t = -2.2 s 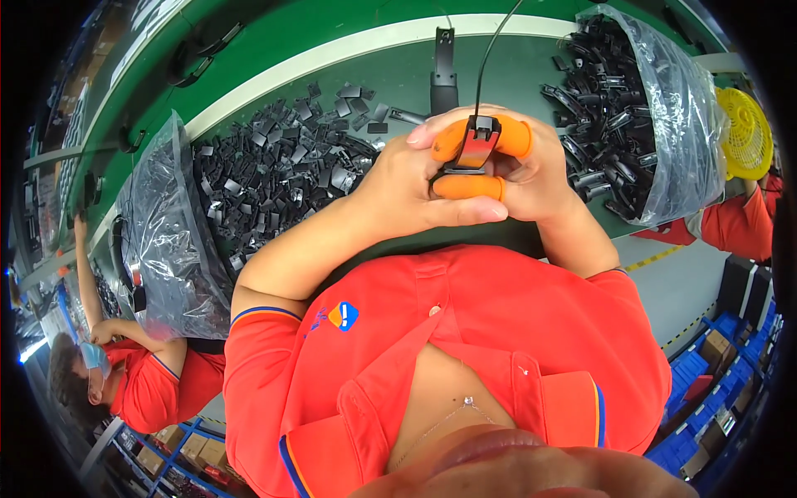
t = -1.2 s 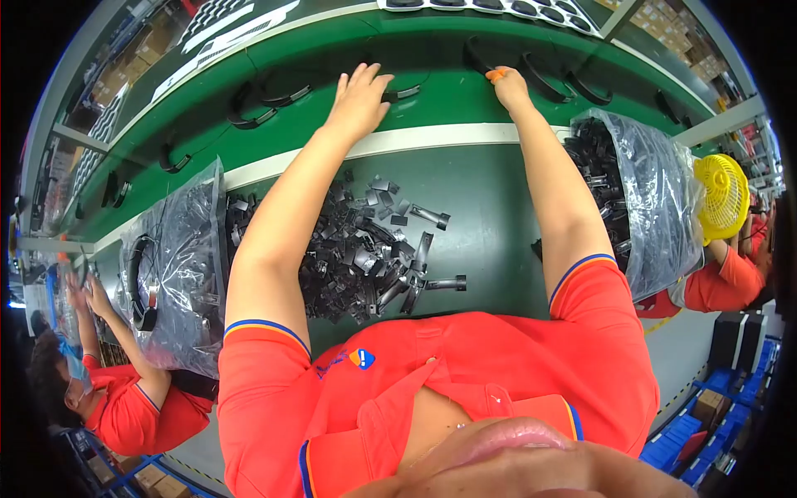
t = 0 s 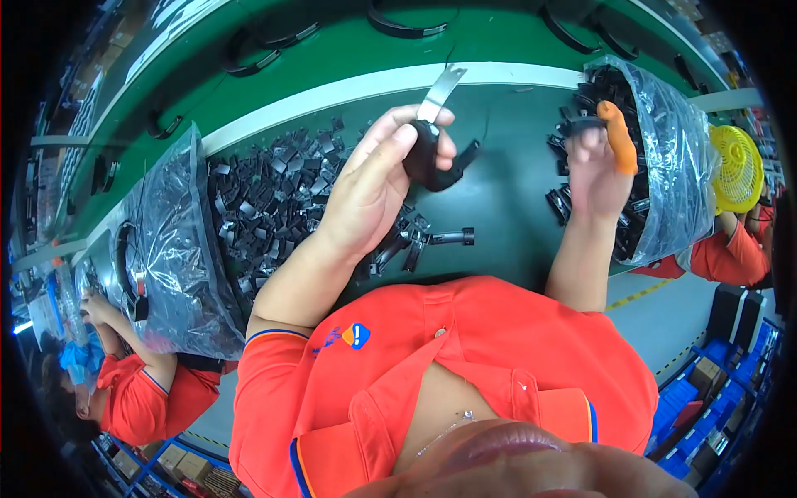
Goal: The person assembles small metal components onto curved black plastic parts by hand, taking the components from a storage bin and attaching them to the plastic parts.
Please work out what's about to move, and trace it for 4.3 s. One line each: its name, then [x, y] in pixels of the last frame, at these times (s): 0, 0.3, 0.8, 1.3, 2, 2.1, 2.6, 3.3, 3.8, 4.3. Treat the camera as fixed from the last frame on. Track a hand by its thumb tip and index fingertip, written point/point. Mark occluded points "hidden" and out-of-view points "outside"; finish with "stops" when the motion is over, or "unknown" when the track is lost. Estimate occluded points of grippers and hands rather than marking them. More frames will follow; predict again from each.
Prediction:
black headband with metal ends: [426, 168] [432, 203] [435, 208] [436, 211] [446, 195] [437, 185] [439, 188] [448, 205] [399, 178] [329, 121]
long black plastic slider piece: [585, 124] [484, 143] [484, 153] [488, 151] [481, 152] [471, 161] [478, 168] [479, 189] [422, 104] hidden
left hand: [403, 123]/[442, 115] [421, 130]/[454, 120] [438, 143]/[463, 142] [440, 142]/[462, 148] [435, 148]/[455, 147] [436, 150]/[456, 158] [456, 168]/[456, 184] [464, 213]/[468, 188] [388, 153]/[424, 138] [273, 88]/[304, 54]
right hand: [592, 118]/[578, 103] [526, 141]/[511, 116] [519, 157]/[512, 126] [533, 138]/[512, 115] [532, 144]/[499, 132] [532, 146]/[490, 134] [520, 153]/[481, 147] [498, 163]/[486, 161] [498, 92]/[457, 100] [429, 152]/[424, 135]

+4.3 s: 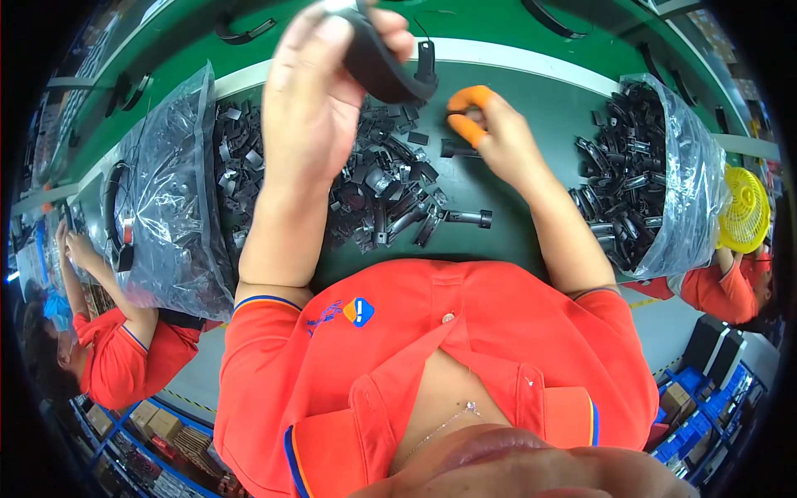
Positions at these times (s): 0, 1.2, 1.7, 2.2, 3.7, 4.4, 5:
black headband with metal ends: [377, 72] [509, 155] [520, 156] [521, 173] outside hidden hidden
black headband with metal ends: outside outside outside hidden [408, 1] [431, 72] [310, 130]
long black plastic slider piece: hidden [532, 121] [530, 138] [523, 140] hidden hidden hidden
long black plastic slider piece: [460, 149] [460, 149] [460, 149] [460, 149] [460, 149] [460, 149] [486, 133]
left hand: [324, 24]/outside [507, 172]/[511, 136] [508, 172]/[519, 142] [505, 156]/[517, 149] [405, 14]/outside [430, 22]/[455, 1] [249, 33]/[302, 4]
right hand: [457, 129]/[455, 111] [524, 139]/[502, 116] [518, 158]/[503, 123] [488, 179]/[497, 129] outside [527, 141]/[508, 125] [487, 143]/[497, 125]

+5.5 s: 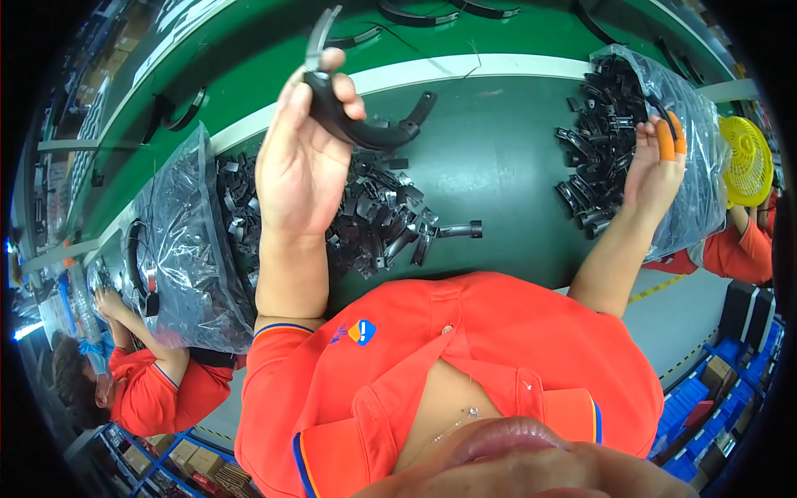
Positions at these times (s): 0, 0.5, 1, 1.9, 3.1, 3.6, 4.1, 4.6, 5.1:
black headband with metal ends: [349, 127] [433, 193] [440, 193] [446, 193] [449, 200] [437, 206] [435, 209] [326, 128] [346, 126]
long black plastic slider piece: [661, 115] [480, 132] [477, 138] [482, 144] [474, 181] [470, 183] [473, 182] [457, 153] [439, 121]
left hand: [294, 89]/[336, 57] [410, 123]/[447, 111] [422, 129]/[450, 132] [431, 136]/[448, 147] [465, 211]/[471, 181] [446, 214]/[467, 188] [462, 214]/[473, 183] [239, 100]/[277, 55] [296, 89]/[326, 47]
right hand: [666, 126]/[668, 114] [492, 136]/[484, 106] [518, 157]/[508, 125] [517, 125]/[505, 117] [492, 150]/[480, 153] [491, 155]/[475, 154] [489, 156]/[476, 149] [477, 94]/[450, 90] [443, 151]/[441, 138]

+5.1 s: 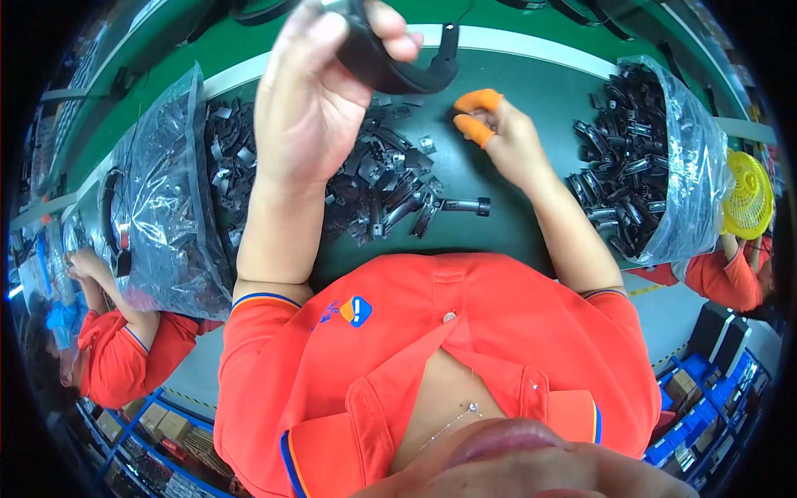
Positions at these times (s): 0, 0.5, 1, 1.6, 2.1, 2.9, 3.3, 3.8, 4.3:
black headband with metal ends: [380, 70] [462, 101] [477, 110] [489, 130] [494, 138] [489, 143] [512, 147] [511, 150] [507, 40]
long black plastic slider piece: [482, 87] [467, 48] [485, 64] [512, 99] [519, 113] [514, 108] [519, 155] [523, 167] [541, 26]
small black cover plate: [478, 120] [530, 101] [485, 110] hidden hidden hidden hidden hidden hidden
left hand: [332, 14]/outside [478, 104]/[480, 67] [490, 130]/[484, 79] [497, 149]/[505, 117] [501, 163]/[498, 125] [496, 149]/[510, 127] [528, 228]/[524, 166] [533, 233]/[540, 178] [499, 62]/[516, 34]
right hand: [461, 122]/[460, 108] [547, 103]/[540, 85] [500, 119]/[514, 92] [502, 124]/[489, 89] [506, 135]/[495, 101] [475, 171]/[480, 104] [486, 179]/[498, 141] [486, 190]/[492, 152] [554, 30]/[542, 6]

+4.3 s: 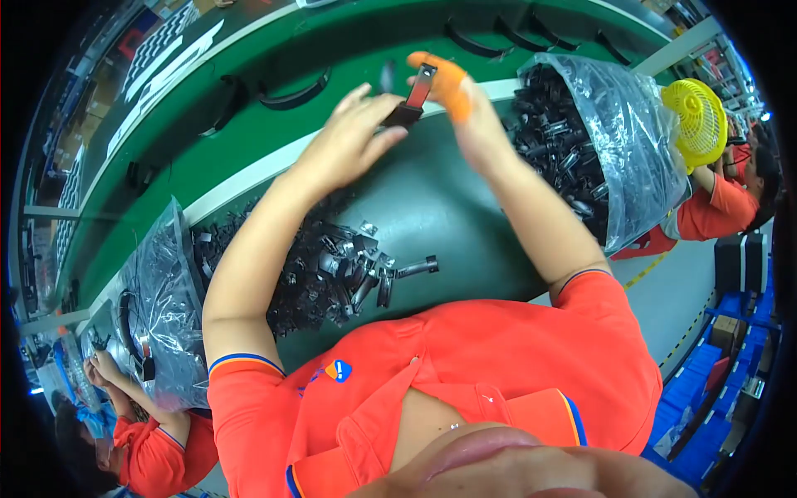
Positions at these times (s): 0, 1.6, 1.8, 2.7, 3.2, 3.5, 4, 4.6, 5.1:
black headband with metal ends: [401, 112] hidden hidden [341, 83] stops
black headband with metal ends: [294, 100] [344, 164] [300, 229] [362, 202] [384, 242] [388, 243] [384, 247] [387, 229] [381, 217]
long black plastic slider piece: [417, 268] [417, 268] [409, 265] [481, 163] [405, 179] [411, 182] [415, 184] [404, 168] [415, 201]
left hand: [398, 136]/[403, 105] [299, 199]/[318, 154] [231, 189]/[274, 144] [328, 175]/[359, 158] [359, 180]/[389, 168] [370, 185]/[398, 180] [372, 185]/[393, 187] [365, 186]/[379, 181] [392, 207]/[400, 217]
right hand: [430, 85]/[419, 66] [401, 185]/[393, 148] [421, 254]/[409, 229] [484, 167]/[483, 154] [426, 177]/[420, 160] [434, 179]/[419, 162] [455, 152]/[433, 131] [442, 151]/[422, 154] [458, 168]/[410, 179]

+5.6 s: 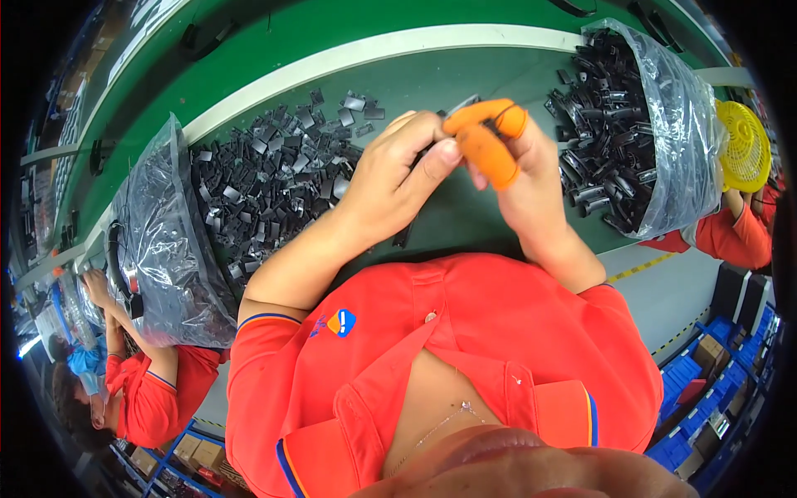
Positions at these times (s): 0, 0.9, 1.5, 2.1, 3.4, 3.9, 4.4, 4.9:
black headband with metal ends: [436, 139] [296, 132] [321, 116] [340, 107] [437, 132] [457, 141] [462, 152] [453, 171]
long black plastic slider piece: [468, 134] hidden hidden hidden [463, 101] [480, 107] [484, 136] [480, 159]
left hand: [462, 162]/[450, 153] [221, 105]/[267, 54] [252, 72]/[302, 30] [294, 70]/[335, 33] [448, 148]/[455, 117] [446, 126]/[476, 125] [495, 219]/[485, 149] [491, 234]/[495, 176]
right hand: [473, 127]/[459, 117] [450, 41]/[418, 51] [408, 128]/[409, 107] [434, 130]/[431, 113] [452, 128]/[432, 96] [451, 155]/[447, 104] [452, 185]/[451, 140] [451, 188]/[450, 150]

